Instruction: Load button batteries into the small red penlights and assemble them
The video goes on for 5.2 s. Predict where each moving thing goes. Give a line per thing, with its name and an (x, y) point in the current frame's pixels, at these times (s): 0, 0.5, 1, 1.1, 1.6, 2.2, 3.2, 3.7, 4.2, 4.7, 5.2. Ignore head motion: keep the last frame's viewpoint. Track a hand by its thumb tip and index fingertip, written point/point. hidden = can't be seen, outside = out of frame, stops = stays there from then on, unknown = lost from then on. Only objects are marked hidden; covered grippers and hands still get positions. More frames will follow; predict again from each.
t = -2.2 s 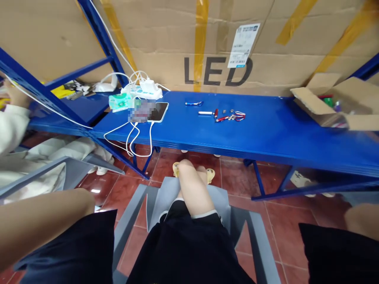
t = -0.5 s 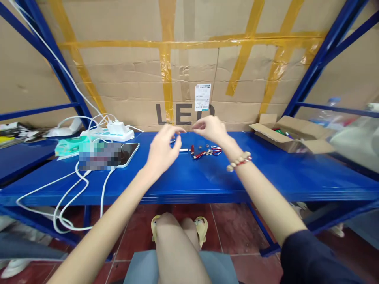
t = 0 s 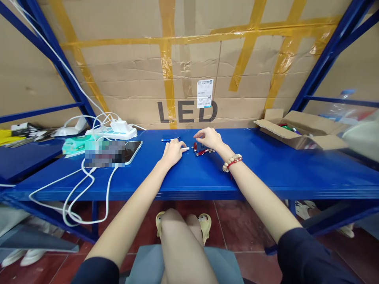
silver penlight barrel: (185, 149) (178, 145) (180, 145) (180, 145) (180, 144) (179, 143) (178, 141) (180, 140) (182, 140) (187, 142) (185, 142)
button battery: hidden hidden (190, 148) (190, 148) (183, 141) (182, 139) hidden hidden hidden hidden hidden
left hand: (187, 147)/(185, 148) (179, 145)/(180, 142) (182, 145)/(183, 142) (182, 146)/(184, 142) (182, 145)/(183, 142) (181, 145)/(182, 142) (178, 141)/(181, 139) (179, 141)/(182, 140) (183, 141)/(187, 140) (187, 142)/(190, 140) (185, 143)/(190, 139)
right hand: (198, 139)/(195, 138) (192, 148)/(191, 147) (192, 149)/(193, 148) (192, 149)/(192, 148) (184, 142)/(184, 140) (184, 142)/(182, 141) (200, 143)/(201, 142) (199, 143)/(201, 143) (188, 138)/(188, 137) (190, 142)/(189, 141) (188, 145)/(188, 143)

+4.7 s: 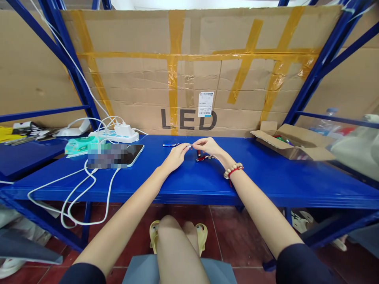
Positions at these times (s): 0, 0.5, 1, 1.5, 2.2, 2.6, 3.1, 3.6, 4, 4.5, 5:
silver penlight barrel: (188, 148) (187, 147) (184, 150) (187, 145) (197, 145) (197, 150) (196, 149) (194, 148) (192, 145) (191, 144) (189, 146)
left hand: (188, 147)/(192, 146) (187, 148)/(191, 145) (188, 149)/(191, 148) (189, 145)/(192, 148) (199, 144)/(196, 151) (197, 150)/(198, 153) (197, 149)/(199, 149) (196, 146)/(199, 148) (194, 145)/(195, 145) stops
right hand: (192, 147)/(191, 146) (190, 150)/(189, 148) (187, 149)/(190, 151) (190, 144)/(189, 144) (200, 144)/(201, 145) (198, 149)/(201, 150) (198, 149)/(203, 153) (197, 144)/(200, 147) (204, 150)/(208, 150) (209, 148)/(211, 149) (204, 141)/(204, 142)

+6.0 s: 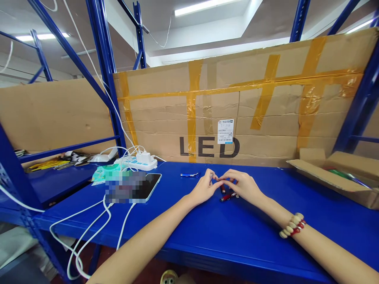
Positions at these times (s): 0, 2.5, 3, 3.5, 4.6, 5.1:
silver penlight barrel: (211, 178) (209, 180) (198, 166) (212, 193) (208, 189) (208, 189)
small silver end cap: (217, 180) hidden (213, 187) stops
left hand: (221, 182)/(215, 178) (214, 189)/(210, 181) (208, 170)/(202, 168) (213, 199)/(218, 192) unknown

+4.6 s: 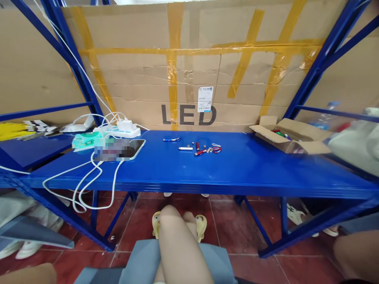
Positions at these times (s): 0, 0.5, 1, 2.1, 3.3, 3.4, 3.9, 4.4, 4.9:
silver penlight barrel: (186, 148) (186, 148) (186, 148) (184, 139) (188, 139) stops

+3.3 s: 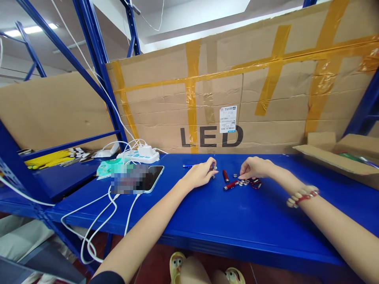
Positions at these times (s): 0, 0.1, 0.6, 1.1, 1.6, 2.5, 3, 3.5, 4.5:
silver penlight barrel: (213, 167) (213, 167) (212, 166) (212, 166) (212, 166) (206, 158) (207, 162) (210, 165) (199, 163)
left hand: (217, 171)/(215, 167) (217, 171)/(215, 167) (217, 170)/(214, 166) (218, 172)/(215, 168) (217, 170)/(215, 166) (208, 159)/(208, 161) (210, 163)/(209, 164) (213, 166)/(211, 167) (203, 162)/(199, 165)
right hand: (240, 178)/(242, 177) (238, 178)/(240, 177) (236, 176)/(239, 176) (222, 158)/(222, 158) (218, 163)/(217, 165) (215, 177)/(212, 173) (217, 179)/(215, 178) (217, 176)/(218, 177) (218, 173)/(221, 174)

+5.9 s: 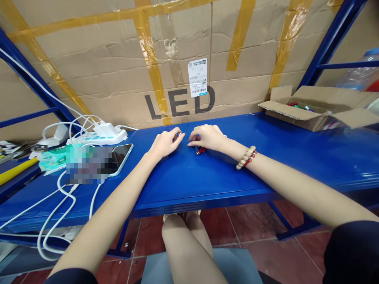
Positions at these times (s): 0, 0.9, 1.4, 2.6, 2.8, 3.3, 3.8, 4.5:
silver penlight barrel: (177, 136) (180, 136) (175, 132) (188, 135) (190, 138) (187, 133) (186, 129) (182, 132)
small silver end cap: hidden hidden hidden (192, 133) (194, 135) (190, 129) (189, 123) (185, 129)
left hand: (184, 134)/(180, 136) (186, 137)/(183, 137) (180, 132)/(179, 135) (190, 136)/(191, 140) (191, 140)/(192, 143) (188, 135)/(192, 132) (187, 131)/(192, 123) (184, 132)/(182, 137)
right hand: (189, 144)/(191, 141) (188, 144)/(193, 143) (188, 143)/(193, 143) (193, 133)/(195, 134) (194, 136)/(196, 136) (189, 131)/(192, 135) (187, 126)/(191, 133) (218, 136)/(220, 135)

